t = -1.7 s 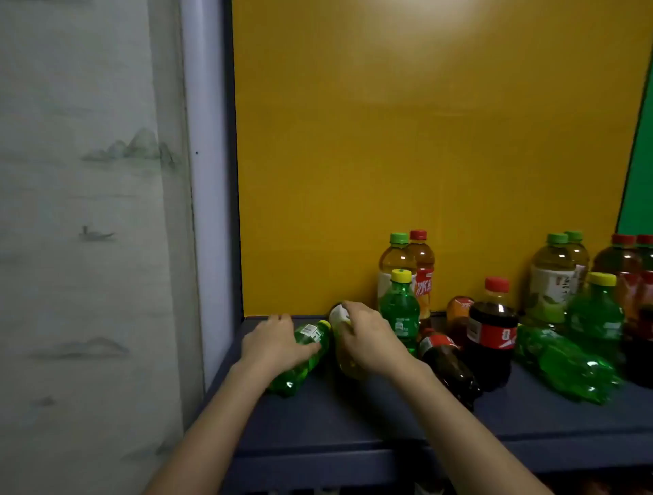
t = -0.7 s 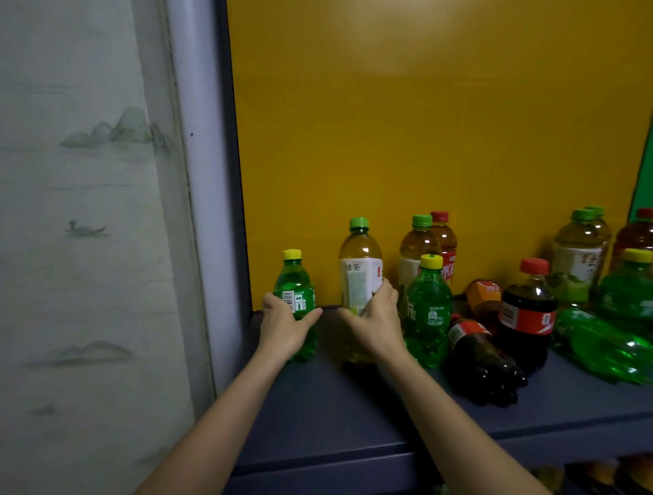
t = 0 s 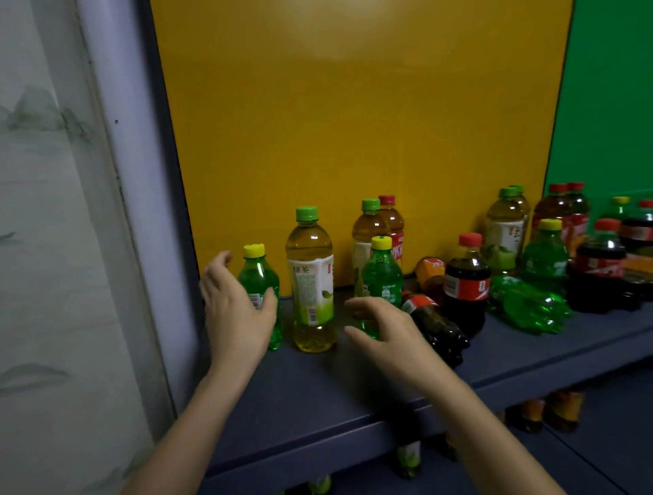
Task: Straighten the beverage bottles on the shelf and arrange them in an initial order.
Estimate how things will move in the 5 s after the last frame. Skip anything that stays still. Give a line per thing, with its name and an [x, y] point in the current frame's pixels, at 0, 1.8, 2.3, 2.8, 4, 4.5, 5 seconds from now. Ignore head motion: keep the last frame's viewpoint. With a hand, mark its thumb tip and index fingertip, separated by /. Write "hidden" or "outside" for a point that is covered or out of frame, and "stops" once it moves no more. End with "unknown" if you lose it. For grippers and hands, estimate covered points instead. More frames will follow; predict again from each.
small cola bottle: [437, 327] [405, 306] [396, 309] [388, 318] [388, 318] hidden hidden
red-capped iced tea bottle: [432, 276] hidden [439, 241] stops
small green Sprite bottle: [529, 303] [529, 303] [529, 303] [529, 303] [540, 271] [528, 275] [528, 275]
small cola bottle: [631, 291] [631, 291] [631, 291] hidden [628, 260] [623, 259] [620, 260]
left hand: [270, 288]/[234, 252] [450, 317]/[400, 289] [444, 333]/[390, 305] [571, 296]/[558, 290] [559, 287]/[512, 252] [559, 286]/[515, 252] outside

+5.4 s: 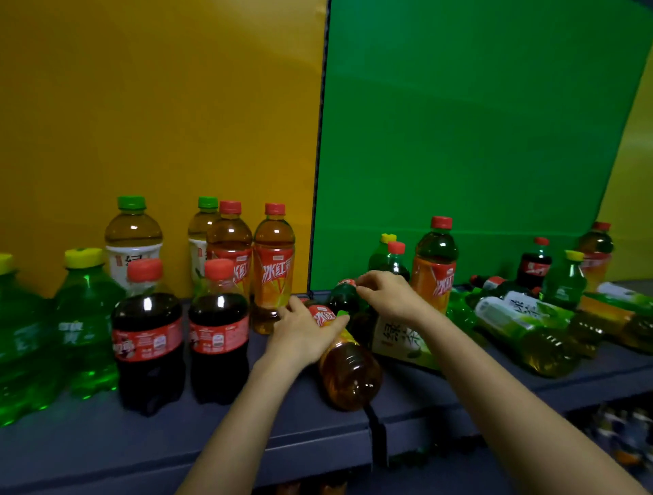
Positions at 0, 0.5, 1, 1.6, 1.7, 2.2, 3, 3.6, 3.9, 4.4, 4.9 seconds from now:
red-capped iced tea bottle: [342, 359] [320, 362] [318, 328] [302, 297] [300, 297] [294, 292] [290, 296] stops
small cola bottle: [347, 299] [328, 301] [331, 268] [342, 268] [343, 269] [344, 279] [402, 270] stops
green tea bottle: [408, 342] [408, 342] [408, 342] [408, 342] [408, 342] [408, 342] [408, 342] [419, 357] [413, 368] [400, 369] [394, 327]
small green Sprite bottle: [464, 314] [464, 314] [464, 314] [464, 314] [464, 314] [464, 314] [464, 314] [443, 309] [442, 311] [442, 298] [453, 271]
left hand: [346, 313]/[293, 291] [339, 321]/[280, 300] [338, 305]/[288, 274] [328, 307]/[276, 264] [327, 306]/[277, 262] [319, 305]/[268, 266] [417, 310]/[364, 306] [418, 320]/[352, 317] [415, 327]/[364, 313] [406, 331]/[362, 330] [398, 298]/[352, 280]
right hand: [356, 285]/[355, 281] [316, 293]/[339, 290] [313, 280]/[335, 278] [319, 288]/[353, 265] [322, 290]/[355, 267] [342, 290]/[359, 273] [471, 294]/[470, 291] [419, 304]/[435, 293] [421, 300]/[429, 299] [422, 285]/[441, 283] [434, 279]/[450, 282]

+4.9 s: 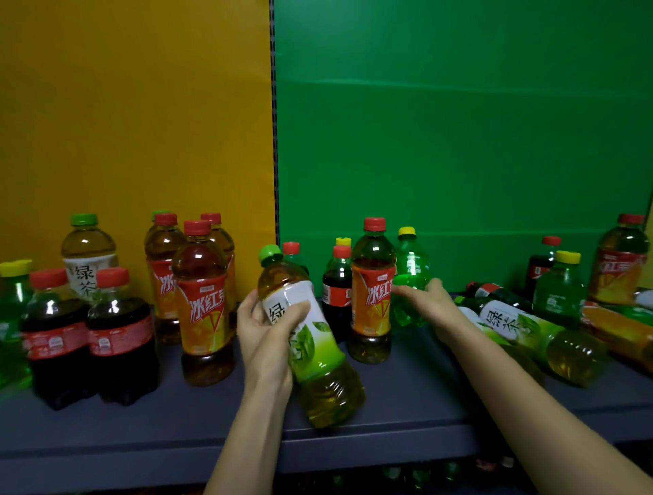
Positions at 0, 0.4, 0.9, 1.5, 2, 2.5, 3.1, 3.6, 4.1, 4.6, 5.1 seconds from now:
green tea bottle: [306, 337] [310, 305] stops
small green Sprite bottle: [409, 278] [416, 297] stops
green tea bottle: [495, 342] [495, 342] [495, 342] [495, 342] [489, 352] [498, 325] [442, 308] [433, 308] stops
green tea bottle: [536, 337] [536, 337] [536, 337] [536, 337] [520, 334] [511, 313] [475, 286] stops
small cola bottle: [493, 294] [493, 294] [493, 294] [493, 294] [493, 294] [493, 294] [493, 294] [493, 294] [493, 294] [486, 299] [491, 279]
red-capped iced tea bottle: [619, 330] [619, 330] [619, 330] [619, 330] [619, 330] [619, 330] [619, 330] [619, 330] [627, 339] [604, 337] [611, 314]
left hand: [305, 306]/[269, 287] [334, 300]/[295, 247] [335, 305]/[293, 249] [466, 330]/[443, 335] [515, 331]/[469, 344] [521, 324]/[484, 320] [479, 335]/[438, 304] [495, 332]/[458, 313] [515, 301]/[502, 299] [505, 288]/[473, 300] [515, 285]/[479, 285]
right hand: [385, 286]/[416, 289] [390, 317]/[428, 295] [394, 321]/[423, 305] [529, 316]/[521, 299] [507, 338]/[521, 310] [496, 314]/[515, 296] [456, 303]/[482, 272] [520, 323]/[511, 305] [617, 320]/[617, 303] [599, 330]/[604, 311] [604, 302]/[616, 293]

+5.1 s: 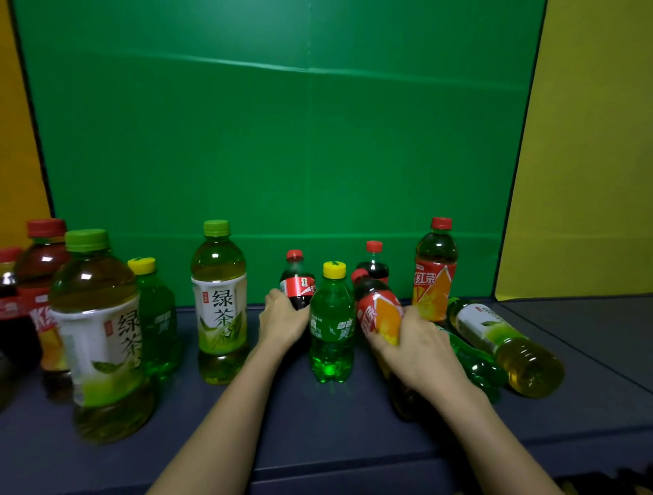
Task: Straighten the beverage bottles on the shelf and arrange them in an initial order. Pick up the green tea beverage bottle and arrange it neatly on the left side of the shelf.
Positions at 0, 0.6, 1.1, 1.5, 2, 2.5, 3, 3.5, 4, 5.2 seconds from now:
green tea bottle: [219, 302] [219, 302] [219, 302] [219, 302] [219, 302] [219, 302] [219, 302] [219, 302] [213, 303] outside
small cola bottle: [297, 291] [289, 299] stops
red-capped iced tea bottle: [386, 337] [385, 310] stops
small green Sprite bottle: [471, 362] [471, 362] [471, 362] [471, 362] [449, 359] [469, 330] [466, 328] [462, 329] [462, 329] hidden
green tea bottle: [504, 345] [504, 345] [504, 345] [503, 345] [491, 346] [497, 306] [505, 302] [501, 302] [508, 305] [219, 412]
left hand: [314, 299]/[285, 298] [304, 323]/[273, 296] [302, 337]/[301, 324] [485, 351]/[441, 343] [470, 331]/[401, 334] [495, 330]/[440, 287] [494, 345]/[441, 308] [391, 337]/[370, 324] [258, 329]/[196, 315] unknown
right hand: [368, 324]/[397, 312] [354, 326]/[402, 287] [449, 329]/[444, 311] [499, 313]/[509, 307] [471, 335]/[477, 331] [494, 310]/[503, 285] [495, 327]/[515, 288] [508, 339]/[513, 302] [485, 331]/[503, 303] outside/[185, 392]

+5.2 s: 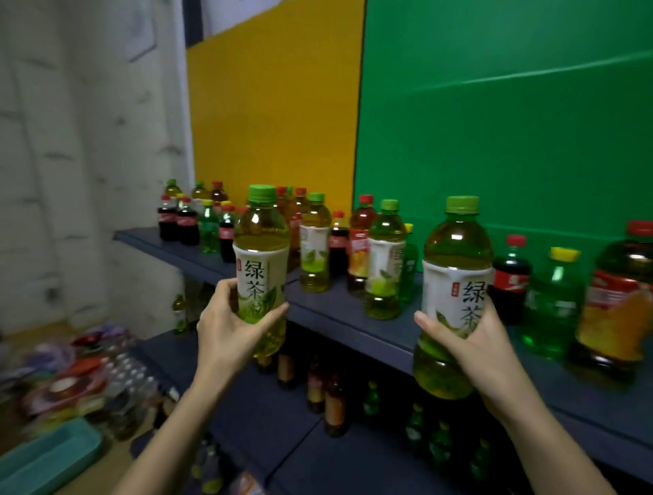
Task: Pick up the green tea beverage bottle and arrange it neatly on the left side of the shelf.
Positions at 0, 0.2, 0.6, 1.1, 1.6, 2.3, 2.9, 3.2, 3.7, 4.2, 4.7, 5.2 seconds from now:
small green Sprite bottle: hidden hidden hidden [172, 211] [172, 211] [172, 211] [172, 211] [172, 211] [166, 208] [148, 208] [133, 208] [113, 201]
green tea bottle: [261, 270] [159, 291] [56, 278] [68, 235] [62, 218] [108, 196] [125, 195] [115, 192] stops
green tea bottle: [455, 297] [317, 290] [185, 266] [147, 230] [118, 216] [145, 205] stops
small green Sprite bottle: hidden hidden [182, 208] [182, 208] [182, 208] [182, 208] [182, 208] [182, 208] [180, 214] [187, 218] [172, 221] [154, 219]
left hand: [287, 308]/[254, 286] [188, 325]/[158, 307] [82, 305]/[61, 291] [87, 253]/[70, 245] [79, 234]/[67, 227] [127, 215]/[120, 206] [146, 217]/[149, 208] [151, 202]/[157, 201] [171, 214]/[166, 206] [143, 213]/[157, 205] [132, 216]/[136, 205] [106, 211]/[123, 197]
right hand: [414, 318]/[439, 281] [279, 306]/[313, 274] [154, 276]/[187, 258] [128, 235]/[149, 226] [103, 221]/[121, 214] [136, 208]/[150, 204] [138, 205]/[157, 202] [144, 206]/[163, 204] [166, 219]/[176, 205] [169, 223]/[185, 214] [156, 222]/[171, 214] [136, 223]/[151, 215]

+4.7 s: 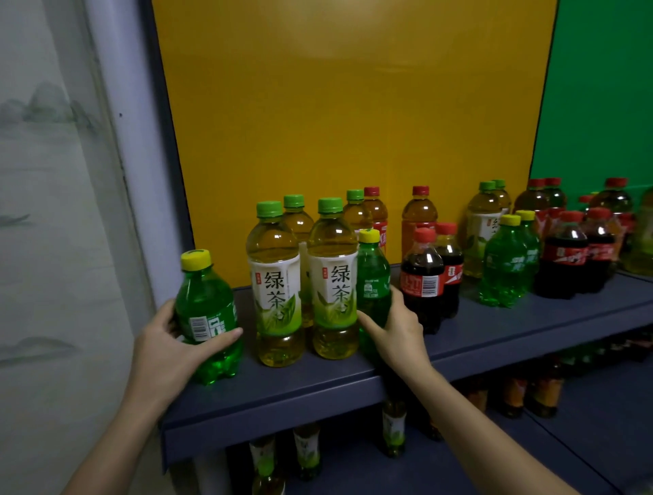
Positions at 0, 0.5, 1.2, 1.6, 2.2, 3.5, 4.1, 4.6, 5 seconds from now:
small green Sprite bottle: [208, 317] [295, 307] outside outside outside outside outside outside outside
small green Sprite bottle: [371, 291] [402, 300] outside outside outside outside outside stops
left hand: [238, 341]/[214, 301] [337, 349]/[293, 280] outside outside outside outside outside outside outside
right hand: [354, 310]/[379, 276] [390, 331]/[417, 291] outside outside outside outside outside outside outside

